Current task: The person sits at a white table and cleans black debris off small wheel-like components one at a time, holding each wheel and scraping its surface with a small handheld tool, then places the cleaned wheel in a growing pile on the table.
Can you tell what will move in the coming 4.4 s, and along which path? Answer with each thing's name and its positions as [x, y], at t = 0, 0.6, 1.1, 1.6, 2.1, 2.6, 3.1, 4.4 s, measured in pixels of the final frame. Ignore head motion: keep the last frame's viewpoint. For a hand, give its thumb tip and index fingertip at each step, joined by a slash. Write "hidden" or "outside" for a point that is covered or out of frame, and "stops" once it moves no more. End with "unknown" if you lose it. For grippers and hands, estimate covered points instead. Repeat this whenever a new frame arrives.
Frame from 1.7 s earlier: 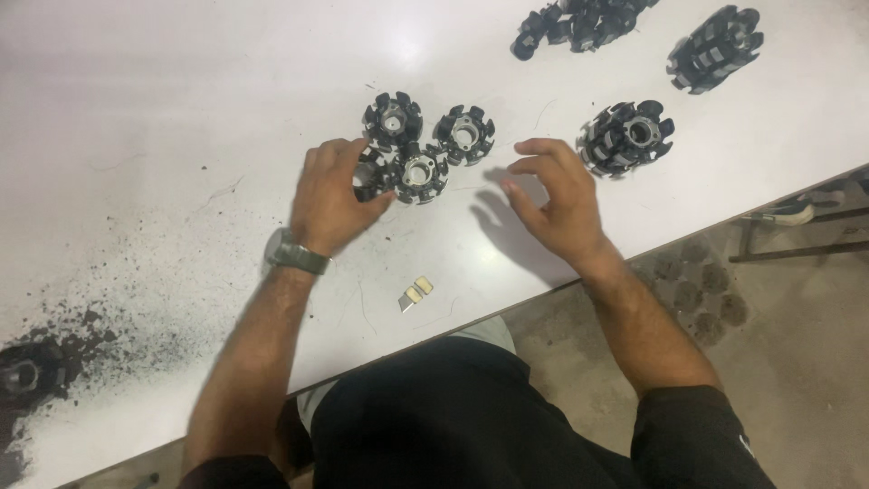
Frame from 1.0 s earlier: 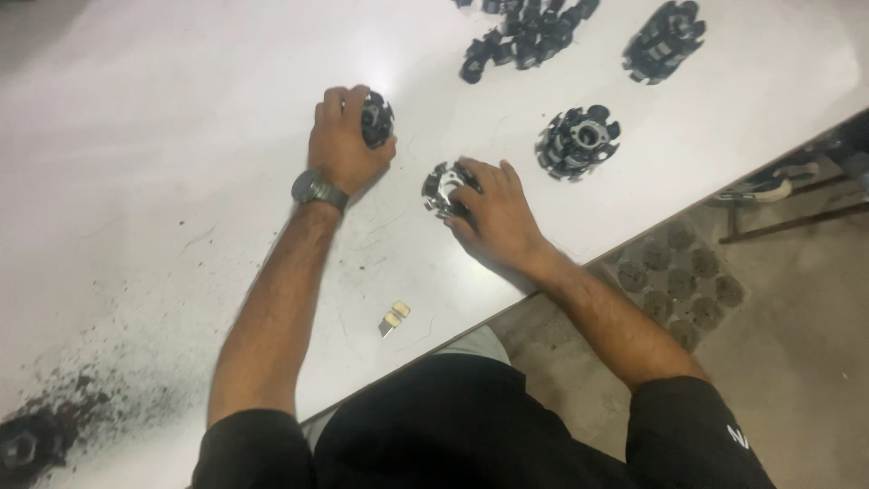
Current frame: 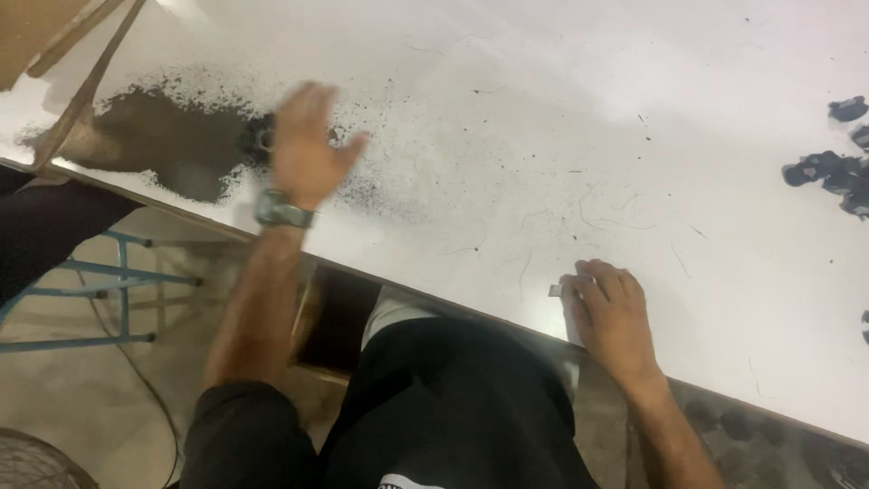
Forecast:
small blade with taped grip: [561, 289] [583, 292] [550, 306] [534, 317] [535, 311] [534, 313] [547, 310] [528, 322]
black toothed wheel: [266, 139] [481, 269] [521, 296] [512, 293] [511, 293] [512, 295] [515, 296] [516, 305]
left hand: [386, 132]/[345, 81] [485, 298]/[501, 219] [517, 307]/[524, 285] [509, 295]/[510, 285] [513, 297]/[512, 289] [511, 299]/[510, 292] [508, 287]/[513, 269] [504, 290]/[508, 283]
right hand: [569, 295]/[574, 275] [582, 302]/[592, 295] [545, 312]/[561, 303] [526, 315]/[536, 301] [529, 309]/[535, 299] [528, 312]/[534, 302] [539, 308]/[547, 301] [520, 319]/[528, 309]

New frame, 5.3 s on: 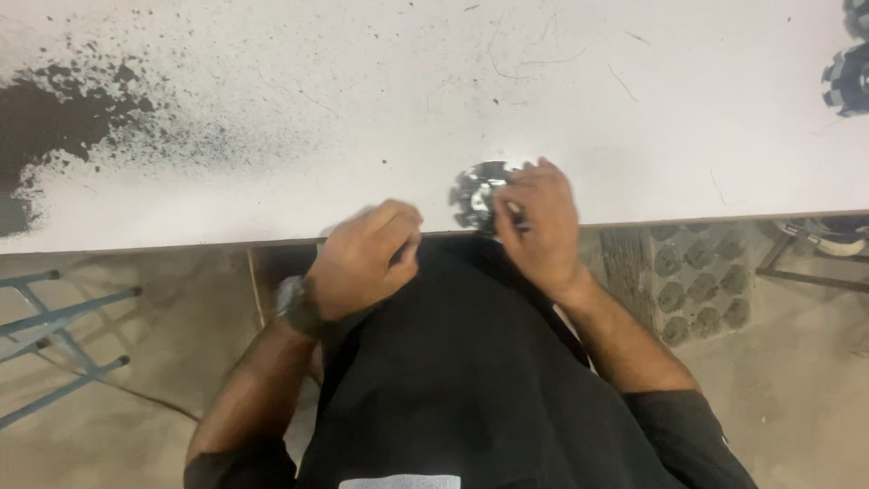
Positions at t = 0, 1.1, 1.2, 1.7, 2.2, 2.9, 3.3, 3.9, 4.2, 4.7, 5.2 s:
small blade with taped grip: [512, 208] [413, 37] [311, 166] [497, 137] [518, 164] [449, 192] [444, 201] [442, 202] [445, 203] [443, 204] [450, 194]
black toothed wheel: [486, 198] [730, 66] stops
black toothed wheel: hidden hidden hidden outside [310, 157] [411, 189] [412, 192] [413, 193] [415, 192] [411, 195] [412, 199]
left hand: [404, 249]/[403, 240] [220, 258]/[206, 236] [184, 258]/[166, 235] outside [347, 196]/[244, 80] [414, 197]/[408, 174] [409, 195]/[407, 181] [419, 194]/[415, 185] [417, 193]/[409, 190] [408, 188]/[398, 172] [405, 179]/[404, 165]
right hand: [503, 201]/[508, 190] [412, 36]/[405, 14] [328, 165]/[314, 146] [503, 149]/[511, 128] [520, 174]/[530, 153] [448, 198]/[455, 178] [438, 205]/[440, 190] [437, 202]/[437, 188] [439, 204]/[441, 189] [440, 204]/[438, 189] [447, 196]/[450, 184]

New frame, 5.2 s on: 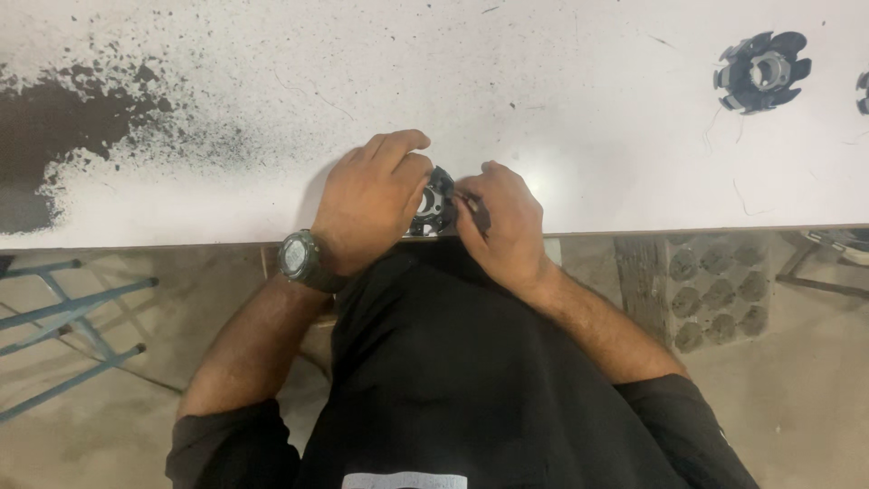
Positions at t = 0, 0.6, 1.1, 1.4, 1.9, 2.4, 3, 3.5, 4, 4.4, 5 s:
small blade with taped grip: [464, 198] [463, 206] [463, 209] [462, 211] hidden hidden hidden [598, 153] [832, 53] outside [569, 116]
black toothed wheel: [763, 73] [763, 73] [763, 73] [763, 73] [763, 73] [763, 73] [763, 73] [763, 73] [776, 76] outside hidden
black toothed wheel: [426, 202] [431, 209] [433, 211] [434, 213] [435, 212] [435, 211] [438, 207] [589, 158] [793, 69] outside hidden
left hand: [419, 182]/[419, 168] [414, 196]/[415, 182] [418, 211]/[415, 195] [422, 215]/[420, 199] [415, 199]/[415, 186] [412, 209]/[410, 199] [387, 198]/[385, 192] [267, 214]/[268, 213] [270, 212]/[266, 213] [248, 213]/[248, 200] [128, 238]/[122, 236]
right hand: [461, 200]/[464, 188] [454, 205]/[456, 194] [451, 206]/[454, 193] [450, 208]/[453, 195] [447, 228]/[449, 215] [445, 224]/[448, 212] [455, 215]/[453, 204] [563, 194]/[581, 165] [723, 86]/[794, 50] outside [783, 73]/[846, 31]

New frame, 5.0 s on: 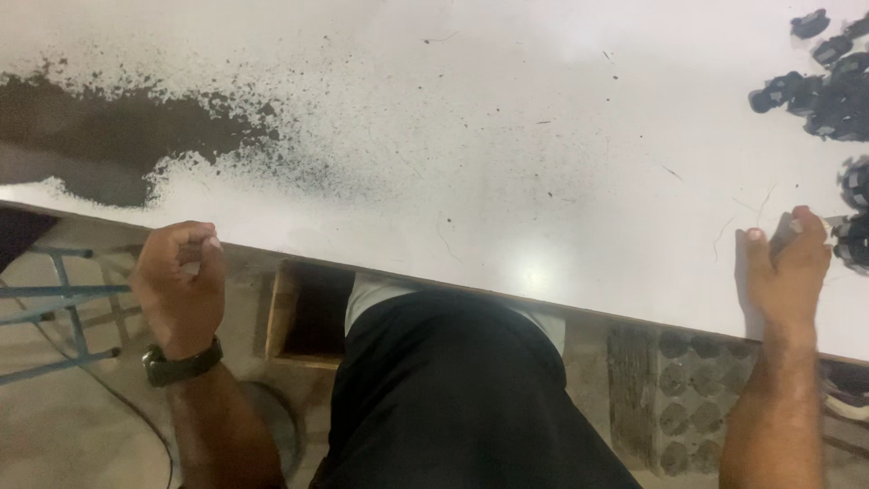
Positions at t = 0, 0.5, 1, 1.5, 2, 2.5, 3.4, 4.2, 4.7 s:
small blade with taped grip: [596, 217] [347, 184] [521, 209] [543, 246] [506, 266] [493, 270] [492, 266] [500, 263] [492, 279]
black toothed wheel: hidden hidden [259, 117] [407, 215] [470, 253] [466, 254] [467, 255] [467, 256] [470, 263]
left hand: [209, 238]/[207, 235] [180, 293]/[177, 287] [284, 184]/[228, 121] [423, 257]/[417, 174] [472, 266]/[476, 244] [464, 257]/[465, 244] [468, 256]/[463, 251] [461, 244]/[461, 232] [461, 249]/[461, 241]
right hand: [764, 219]/[811, 199] [326, 262]/[332, 187] [522, 224]/[526, 209] [543, 258]/[558, 239] [504, 273]/[514, 254] [487, 268]/[492, 255] [486, 265]/[491, 252] [493, 259]/[499, 250] [481, 277]/[486, 265]

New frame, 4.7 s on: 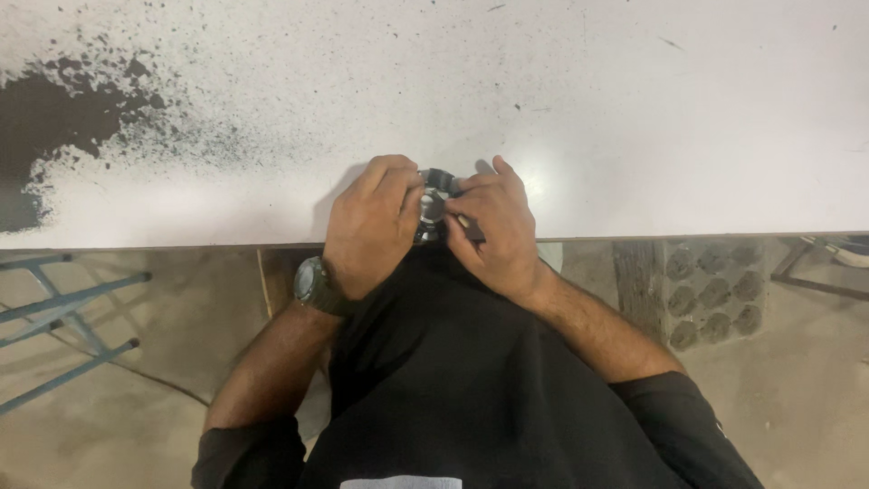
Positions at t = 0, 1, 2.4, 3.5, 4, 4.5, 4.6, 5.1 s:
small blade with taped grip: [462, 219] hidden [513, 170] [511, 205] [483, 213] stops
black toothed wheel: [432, 205] [431, 208] [631, 120] stops
black toothed wheel: hidden hidden outside [451, 191] [450, 194] stops
left hand: [418, 191]/[416, 181] [414, 200]/[410, 192] [293, 203]/[275, 194] [461, 241]/[475, 179] [454, 203]/[445, 185] [449, 203]/[442, 185] [449, 201]/[441, 186] [454, 200]/[448, 190]
right hand: [449, 217]/[451, 204] [441, 215]/[442, 206] [517, 180]/[527, 163] [510, 208]/[521, 188] [477, 215]/[486, 198] [475, 211]/[483, 195] [474, 211]/[481, 195] [470, 211]/[476, 195]

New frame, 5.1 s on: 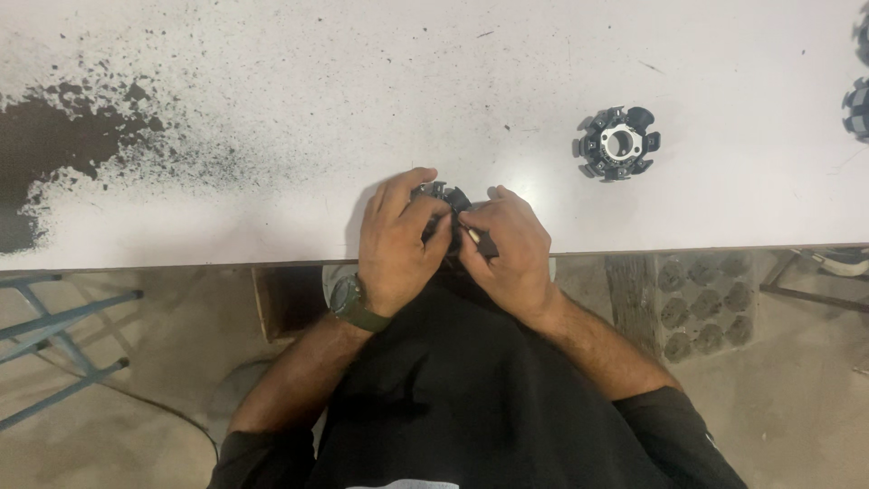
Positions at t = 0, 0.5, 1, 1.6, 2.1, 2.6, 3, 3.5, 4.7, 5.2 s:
small blade with taped grip: [471, 232] [473, 235] [478, 227] [474, 235] [469, 243] [475, 235] [713, 246] [609, 239] [485, 208] [474, 234]
black toothed wheel: [439, 217] [438, 217] [439, 220] [443, 226] [444, 228] [447, 228] [589, 188] [637, 135] stops
black toothed wheel: hidden hidden hidden hidden hidden hidden hidden [56, 86] [438, 213] [438, 221]
left hand: [447, 220]/[441, 211] [440, 220]/[434, 214] [435, 213]/[428, 189] [432, 211]/[430, 196] [424, 221]/[421, 214] [427, 232]/[422, 219] [595, 229]/[601, 136] [364, 113]/[279, 10] [436, 215]/[424, 212] [439, 228]/[433, 209]
right hand: [462, 230]/[468, 215] [460, 231]/[464, 219] [467, 223]/[474, 213] [461, 230]/[465, 218] [457, 241]/[459, 229] [471, 230]/[473, 224] [700, 251]/[727, 258] [603, 247]/[636, 247] [474, 208]/[482, 193] [463, 232]/[469, 216]

